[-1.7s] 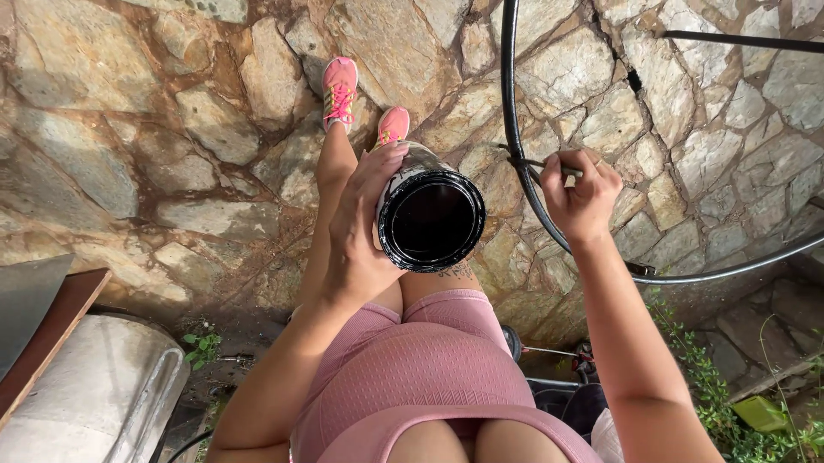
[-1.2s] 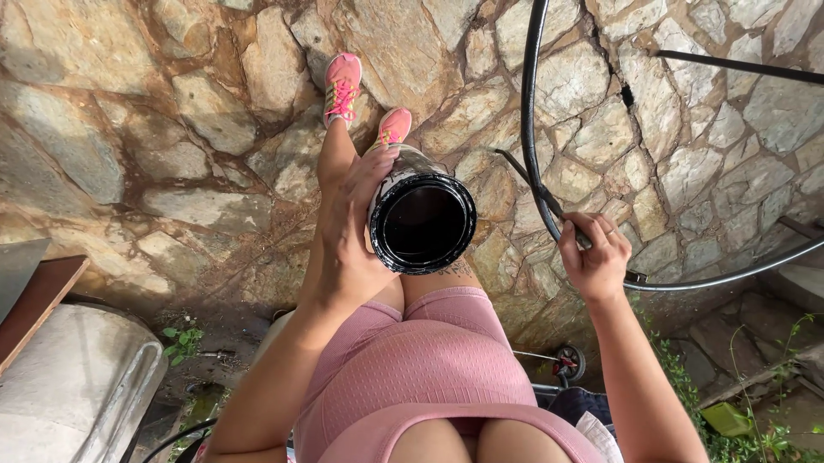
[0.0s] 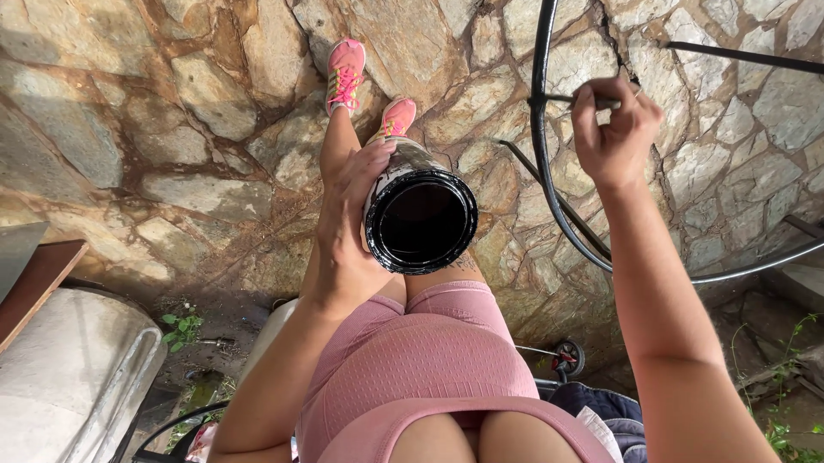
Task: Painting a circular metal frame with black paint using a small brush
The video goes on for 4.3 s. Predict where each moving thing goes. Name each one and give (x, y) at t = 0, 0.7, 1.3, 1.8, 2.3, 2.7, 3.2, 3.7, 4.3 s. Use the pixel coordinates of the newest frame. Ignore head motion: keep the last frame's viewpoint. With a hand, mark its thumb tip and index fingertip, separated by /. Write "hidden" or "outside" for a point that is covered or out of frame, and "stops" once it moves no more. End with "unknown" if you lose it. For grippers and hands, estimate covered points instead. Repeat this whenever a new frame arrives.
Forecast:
open can of black paint: (420, 215) (434, 214) (396, 256) (396, 360) (480, 366) (585, 330) (619, 317) (612, 322) (582, 344)
small paintbrush: (569, 100) (585, 235) (572, 235) (572, 193) (595, 426) (656, 387) (708, 303) (704, 348) (615, 241)
left hand: (419, 210)/(377, 162) (434, 209)/(398, 167) (395, 245)/(360, 218) (397, 348)/(366, 338) (494, 363)/(453, 356) (568, 323)/(558, 326) (623, 314)/(593, 314) (622, 320)/(586, 327) (600, 349)/(553, 333)
right hand: (588, 94)/(582, 106) (594, 225)/(589, 233) (580, 241)/(575, 237) (580, 194)/(578, 193) (621, 449)/(608, 416) (654, 393)/(645, 377) (743, 298)/(713, 299) (724, 356)/(708, 340) (633, 249)/(622, 239)

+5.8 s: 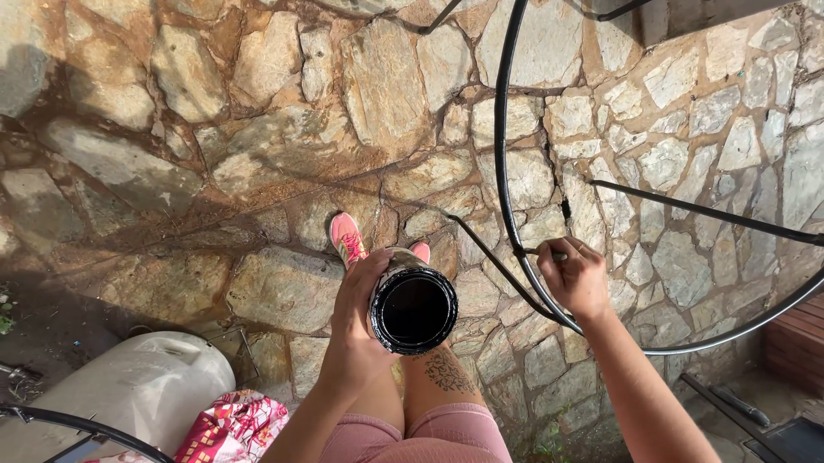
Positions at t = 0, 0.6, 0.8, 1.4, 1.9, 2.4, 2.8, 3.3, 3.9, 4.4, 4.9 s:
open can of black paint: (412, 305) (400, 306) (414, 308) (422, 304) (426, 301) (434, 300) (437, 299) (454, 309) (486, 330) (538, 335) (554, 339)
small paintbrush: (541, 252) (547, 255) (536, 207) (524, 172) (526, 256) (533, 138) (518, 199) (549, 288) (541, 276) (667, 412) (625, 400)
left hand: (426, 327)/(379, 264) (415, 319)/(370, 268) (426, 315)/(384, 268) (426, 308)/(396, 258) (435, 313)/(402, 255) (443, 316)/(410, 254) (448, 316)/(415, 254) (460, 322)/(433, 265) (493, 337)/(464, 291) (528, 341)/(519, 299) (508, 342)/(540, 307)
right hand: (547, 245)/(544, 254) (560, 253)/(550, 249) (545, 223)/(540, 212) (525, 164)/(523, 175) (523, 260)/(525, 258) (538, 155)/(536, 143) (521, 206)/(519, 198) (550, 294)/(552, 285) (546, 284)/(542, 274) (704, 445)/(673, 409) (633, 413)/(615, 395)

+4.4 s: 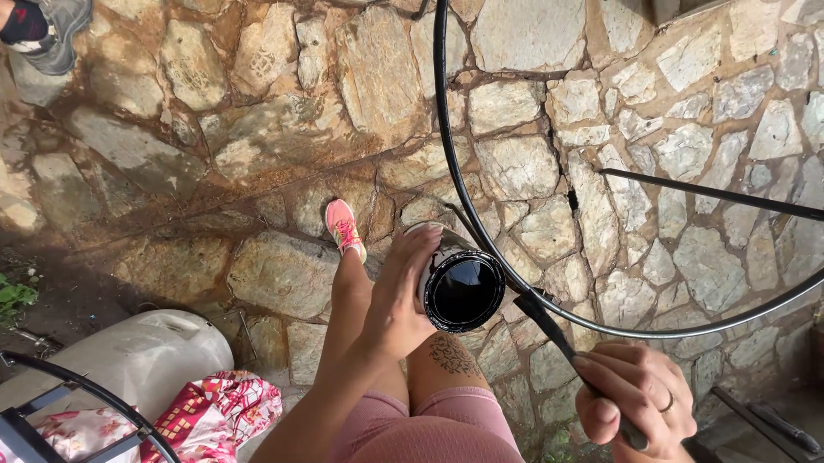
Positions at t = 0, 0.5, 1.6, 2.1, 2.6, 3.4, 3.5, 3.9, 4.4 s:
open can of black paint: (460, 286) (481, 293) (475, 288) (432, 286) (423, 288) (360, 297) (363, 298) (351, 301) (351, 301)
small paintbrush: (575, 360) (533, 348) (561, 334) (505, 263) (547, 300) (510, 256) (530, 287) (493, 198) (522, 267)
left hand: (458, 296)/(432, 242) (441, 300)/(457, 253) (462, 298)/(446, 249) (442, 295)/(402, 249) (434, 297)/(393, 254) (373, 297)/(325, 267) (375, 295)/(328, 266) (361, 300)/(317, 270) (364, 302)/(315, 271)
right hand: (607, 393)/(587, 359) (536, 360)/(526, 343) (603, 329)/(573, 328) (521, 269)/(512, 262) (553, 295)/(546, 300) (518, 264)/(515, 264) (535, 283)/(535, 287) (502, 196)/(503, 203) (528, 270)/(525, 272)

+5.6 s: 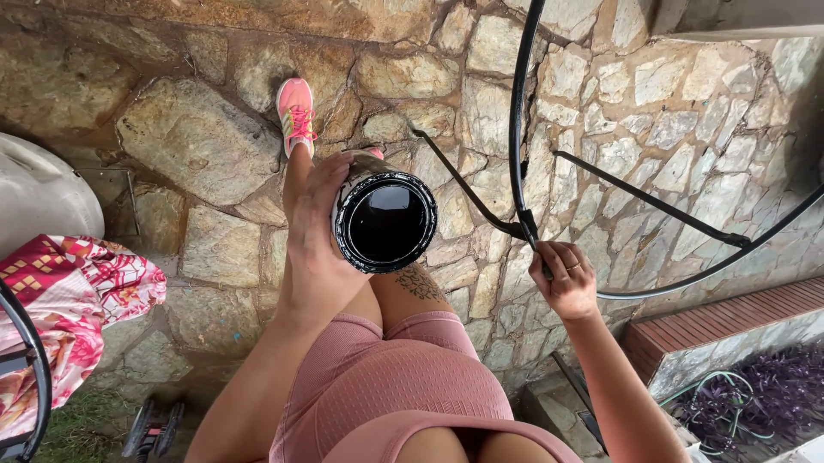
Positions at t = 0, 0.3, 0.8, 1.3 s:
open can of black paint: (384, 216) (384, 233) (358, 260) (258, 308)
small paintbrush: (537, 244) (528, 234) (536, 225) (536, 197)
left hand: (392, 215)/(347, 171) (394, 231)/(350, 189) (371, 262)/(320, 215) (285, 312)/(204, 270)
right hand: (535, 251)/(534, 242) (524, 254)/(527, 240) (533, 220)/(534, 220) (552, 200)/(546, 198)

